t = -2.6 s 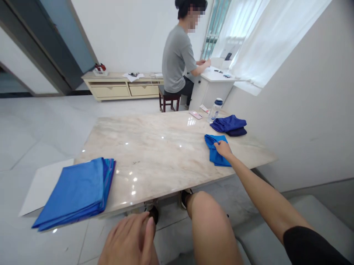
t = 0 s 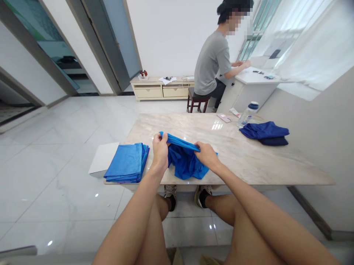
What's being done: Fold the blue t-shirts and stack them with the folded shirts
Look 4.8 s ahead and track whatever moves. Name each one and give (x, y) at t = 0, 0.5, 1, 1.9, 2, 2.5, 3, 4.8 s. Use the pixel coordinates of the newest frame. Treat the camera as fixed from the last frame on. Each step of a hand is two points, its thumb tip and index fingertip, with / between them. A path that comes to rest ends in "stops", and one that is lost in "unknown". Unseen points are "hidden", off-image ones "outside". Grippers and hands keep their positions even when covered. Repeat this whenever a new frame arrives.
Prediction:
bright blue t-shirt with white logos: (186, 157) (191, 158) (189, 158) (205, 192) (206, 193) (192, 168) (192, 170) (192, 162)
left hand: (167, 131)/(166, 135) (175, 146)/(174, 140) (163, 134)/(165, 133) (145, 113)/(125, 109) (142, 127)/(131, 122) (150, 128)/(149, 129) (110, 93)/(113, 97) (164, 116)/(163, 117)
right hand: (196, 151)/(192, 149) (213, 150)/(208, 147) (204, 155)/(205, 151) outside/(329, 48) (326, 71)/(301, 71) (239, 133)/(241, 137) (284, 137)/(290, 137) (222, 113)/(221, 113)

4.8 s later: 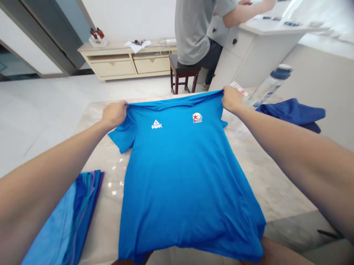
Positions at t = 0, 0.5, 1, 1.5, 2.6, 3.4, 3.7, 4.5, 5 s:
bright blue t-shirt with white logos: (184, 177) (185, 175) (186, 170) (184, 176) (192, 191) (184, 188) (185, 189) (183, 177) (182, 178)
left hand: (127, 106)/(128, 107) (152, 169)/(153, 151) (148, 196)/(148, 173) (145, 231)/(145, 205) outside (161, 147)/(164, 144) (161, 128)/(159, 126) (179, 189)/(180, 172) (179, 189)/(180, 172)
right hand: (224, 93)/(222, 93) (218, 158)/(210, 143) (237, 192)/(229, 172) (247, 218)/(248, 208) outside/(241, 264) (221, 148)/(217, 146) (226, 129)/(223, 130) (255, 169)/(257, 172) (267, 167)/(274, 170)

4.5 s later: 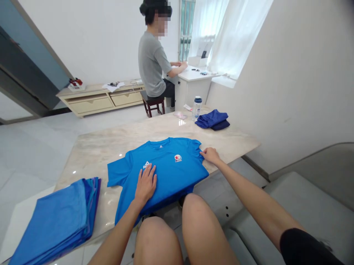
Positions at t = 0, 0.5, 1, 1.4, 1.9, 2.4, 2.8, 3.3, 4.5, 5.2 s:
left hand: (156, 175)/(156, 167) (155, 175)/(156, 166) (156, 175)/(157, 167) (156, 175)/(157, 167) (157, 176)/(159, 168) (114, 168)/(107, 169) (111, 167)/(111, 169) (152, 164)/(150, 155) (133, 144)/(130, 141) (118, 165)/(122, 165)
right hand: (201, 153)/(203, 155) (206, 150)/(212, 151) (205, 146)/(207, 146) (190, 142)/(190, 139) (180, 159)/(178, 152) (180, 163)/(179, 155) (179, 163)/(177, 154) (178, 163)/(177, 155) (176, 131)/(177, 128) (185, 144)/(182, 147)

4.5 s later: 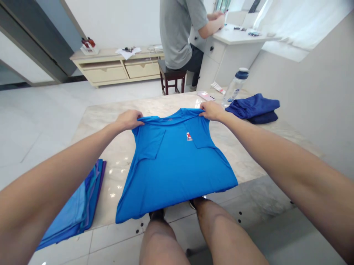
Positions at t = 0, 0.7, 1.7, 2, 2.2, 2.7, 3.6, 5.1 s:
bright blue t-shirt with white logos: (176, 162) (173, 166) (171, 168) (170, 167) (171, 168) (174, 168) (173, 167) (158, 172)
left hand: (144, 124)/(140, 121) (123, 150)/(129, 150) (134, 198)/(142, 197) (136, 198)/(146, 198) (136, 199)/(145, 198) (132, 175)/(131, 176) (164, 172)/(162, 160) (184, 176)/(183, 182)
right hand: (199, 115)/(201, 112) (212, 136)/(207, 139) (214, 182)/(209, 183) (213, 186)/(208, 184) (214, 186)/(207, 187) (216, 163)/(213, 163) (212, 152)/(213, 151) (184, 132)/(186, 133)

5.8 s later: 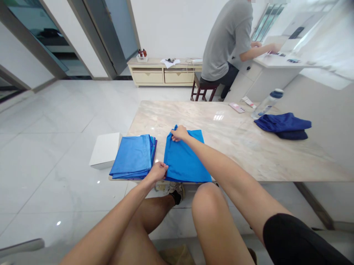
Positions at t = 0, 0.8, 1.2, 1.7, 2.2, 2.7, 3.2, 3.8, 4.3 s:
bright blue t-shirt with white logos: (186, 157) (185, 155) (184, 155) (188, 157) (194, 139) (201, 143) (196, 140) (196, 154) (194, 156)
left hand: (168, 167)/(166, 168) (168, 156)/(166, 158) (171, 146)/(165, 146) (181, 147)/(176, 147) (179, 135)/(170, 124) (179, 132)/(169, 126) (171, 134)/(167, 132) (173, 134)/(172, 133) (181, 150)/(174, 154)
right hand: (171, 133)/(171, 137) (207, 152)/(206, 154) (200, 147)/(201, 151) (200, 148)/(200, 151) (218, 132)/(218, 134) (228, 119)/(233, 115) (223, 132)/(221, 131) (222, 137)/(222, 138) (211, 160)/(216, 162)

